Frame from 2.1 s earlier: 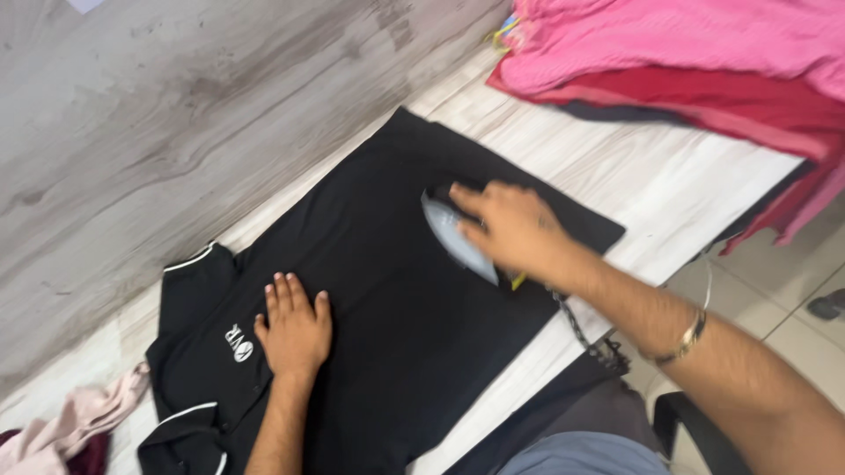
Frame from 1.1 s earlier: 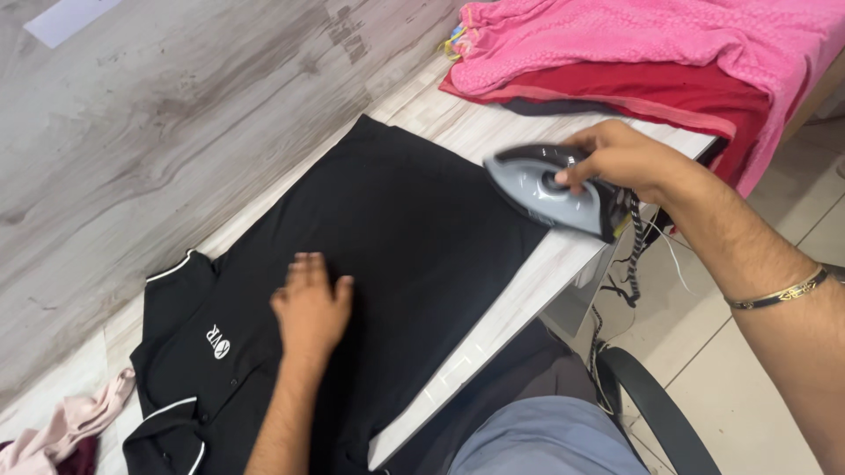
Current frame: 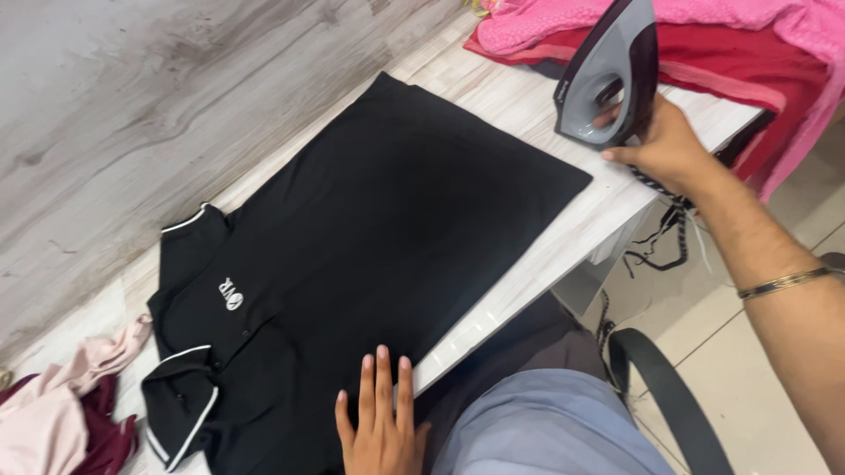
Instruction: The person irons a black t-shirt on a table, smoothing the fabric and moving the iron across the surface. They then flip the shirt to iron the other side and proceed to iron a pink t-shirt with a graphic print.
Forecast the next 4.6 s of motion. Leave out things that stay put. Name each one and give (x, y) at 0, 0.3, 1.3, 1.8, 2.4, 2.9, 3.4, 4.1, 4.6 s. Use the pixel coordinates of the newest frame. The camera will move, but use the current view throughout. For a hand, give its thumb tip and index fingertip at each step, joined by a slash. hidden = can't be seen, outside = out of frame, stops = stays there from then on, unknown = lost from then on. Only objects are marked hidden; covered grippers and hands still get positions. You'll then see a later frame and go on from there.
grey and black clothes iron: (610, 79) (635, 135) stops
black polo shirt with white trim: (363, 251) (363, 251) (293, 109) (464, 30) outside (544, 57) stops
pale pink t-shirt with bear print: (55, 409) (55, 409) (55, 409) (55, 409) (55, 409) (55, 409) (55, 409) (55, 409) outside
left hand: (421, 419)/(403, 354) (387, 433)/(401, 404) outside unknown
right hand: (609, 152)/(620, 100) (683, 171)/(718, 120) unknown

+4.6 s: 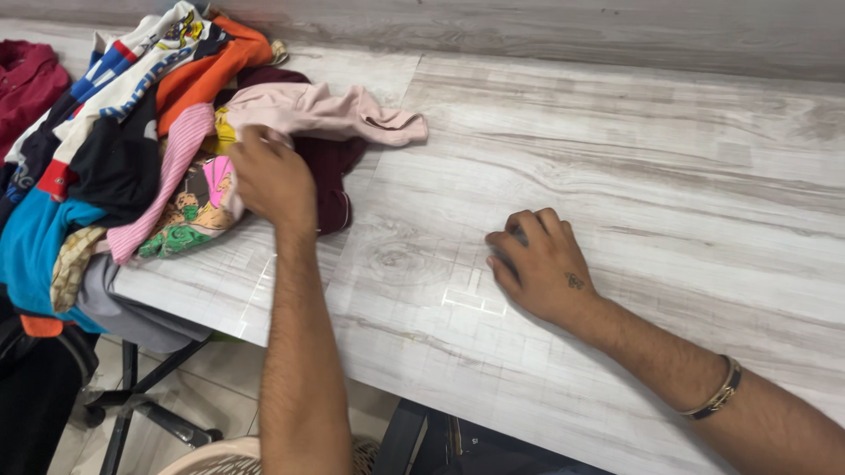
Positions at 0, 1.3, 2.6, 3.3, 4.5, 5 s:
pale pink t-shirt with bear print: (264, 152) outside outside outside (830, 269) (728, 381)
left hand: (274, 142)/(265, 139) (773, 108)/outside outside outside (464, 178)/(465, 177) (619, 133)/(628, 32)
right hand: (494, 261)/(493, 242) outside outside unknown

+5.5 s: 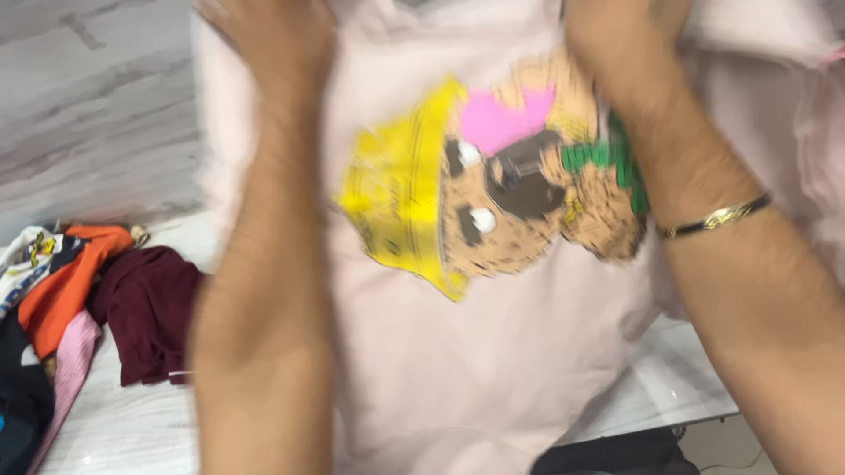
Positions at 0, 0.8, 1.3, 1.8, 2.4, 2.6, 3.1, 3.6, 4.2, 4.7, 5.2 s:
grey and black clothes iron: (836, 234) (836, 234) (836, 234) (836, 234) (836, 234) outside (678, 221) (424, 318) (419, 314) (423, 321) (425, 354)
pale pink t-shirt with bear print: (488, 237) (500, 251) (493, 239) (497, 232) (506, 237) (515, 231) (508, 236) (495, 233) stops
left hand: (319, 16)/outside (372, 190)/(366, 167) (379, 193)/(362, 159) (427, 292)/(397, 246) (487, 313)/(496, 268) (500, 303)/(506, 258) (415, 265)/(425, 244) (369, 265)/(376, 247) (371, 273)/(376, 250) stops
right hand: (553, 48)/outside (562, 153)/(580, 127) (576, 179)/(595, 145) (635, 196)/(660, 161) outside outside (679, 237)/(715, 172) (405, 323)/(389, 284) (425, 325)/(400, 281) (445, 321)/(398, 288) (452, 349)/(403, 318)

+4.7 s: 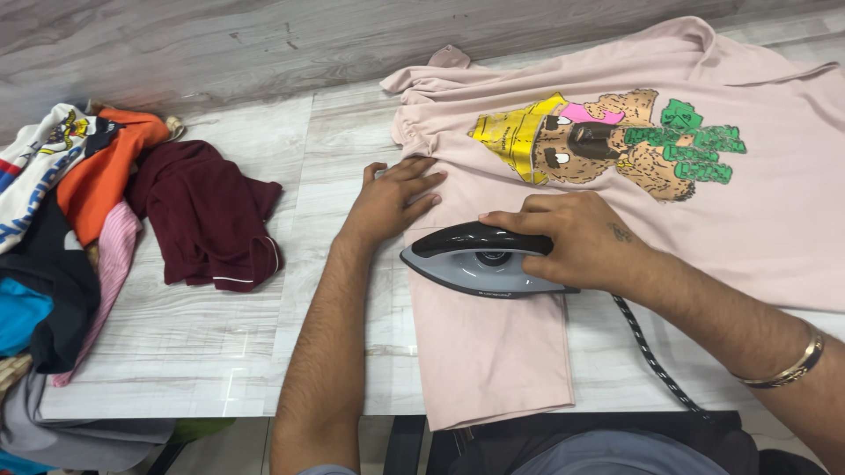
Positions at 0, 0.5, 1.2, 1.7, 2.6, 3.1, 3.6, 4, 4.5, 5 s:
grey and black clothes iron: (486, 260) (485, 295) (485, 311) (490, 353) (512, 378) (490, 388) (516, 283) (503, 219) (486, 284) (468, 339)
left hand: (436, 202)/(442, 178) (443, 199)/(443, 178) (481, 224)/(499, 195) (480, 224)/(496, 195) (481, 223)/(497, 193) (479, 226)/(496, 197) (463, 210)/(475, 183) (439, 183)/(453, 156) stops
right hand: (530, 264)/(483, 220) (536, 295)/(487, 255) (546, 309)/(492, 273) (554, 355)/(495, 326) (580, 376)/(515, 354) (557, 389)/(489, 364) (567, 283)/(523, 241) (535, 216)/(503, 169) (536, 291)/(491, 245) (524, 338)/(474, 293)

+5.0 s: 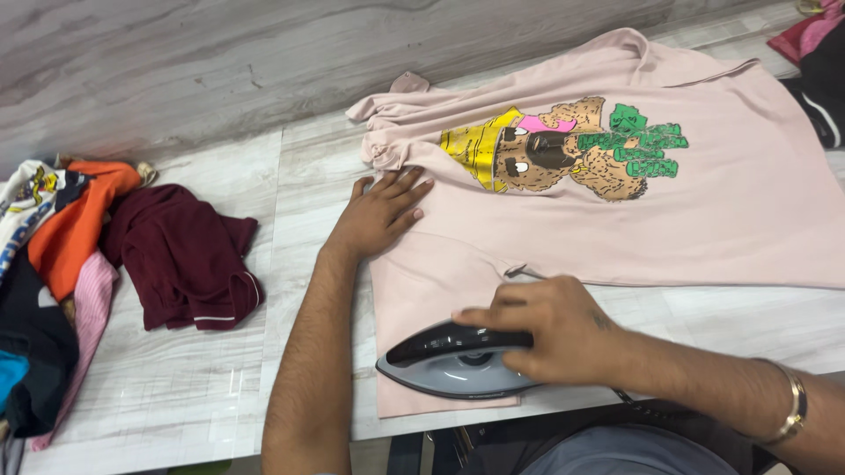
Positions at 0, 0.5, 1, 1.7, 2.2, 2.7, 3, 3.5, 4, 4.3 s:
grey and black clothes iron: (459, 360) (437, 283) (427, 370) (546, 294) (465, 249) (440, 253) (417, 267) (442, 270) (572, 265) (458, 278)
pale pink t-shirt with bear print: (568, 172) (568, 172) (568, 172) (568, 172) (566, 200) stops
left hand: (419, 213)/(429, 182) (414, 222)/(422, 189) (411, 220)/(420, 191) (399, 229)/(373, 194) (422, 312)/(358, 276) (421, 331)/(347, 300) (420, 336)/(343, 308) stops
right hand: (512, 355)/(460, 314) (469, 289)/(433, 244) (468, 386)/(419, 340) (607, 301)/(570, 233) (497, 246)/(463, 202) (473, 245)/(434, 211) (446, 262)/(405, 229) (480, 264)/(433, 230) (617, 261)/(572, 215) (498, 274)/(454, 238)

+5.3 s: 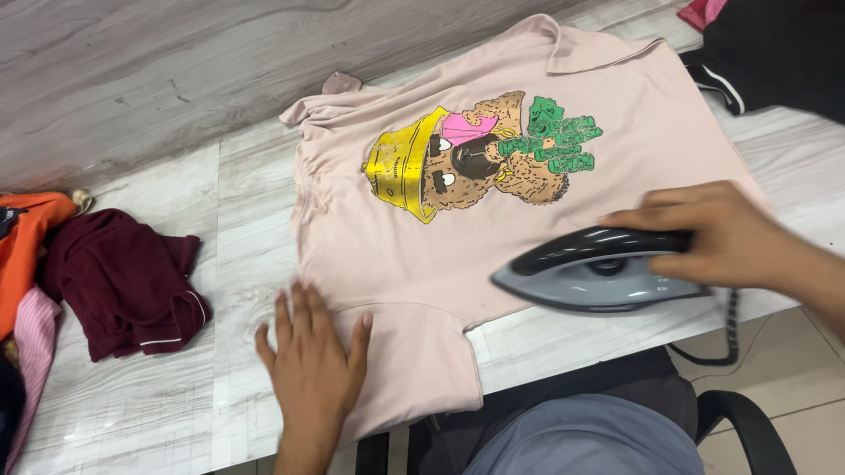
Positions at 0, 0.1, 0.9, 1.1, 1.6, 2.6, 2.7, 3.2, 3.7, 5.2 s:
grey and black clothes iron: (601, 270) (555, 278) (586, 236) (535, 252) (543, 250) (470, 214) (509, 201) (621, 207) (537, 252) (568, 214)
left hand: (366, 319)/(306, 287) (368, 292)/(325, 255) (393, 284)/(343, 238) (387, 289)/(335, 243) (364, 308)/(309, 266) (367, 242)/(334, 204) (367, 241)/(332, 202) (363, 241)/(330, 201) (363, 242)/(330, 202) (463, 228)/(432, 184)
right hand: (655, 268)/(600, 217) (603, 273)/(550, 228) (616, 245)/(605, 186) (545, 265)/(550, 201) (548, 264)/(544, 215) (471, 234)/(465, 186) (518, 214)/(516, 165) (629, 199)/(651, 151) (544, 274)/(537, 225) (581, 219)/(579, 171)

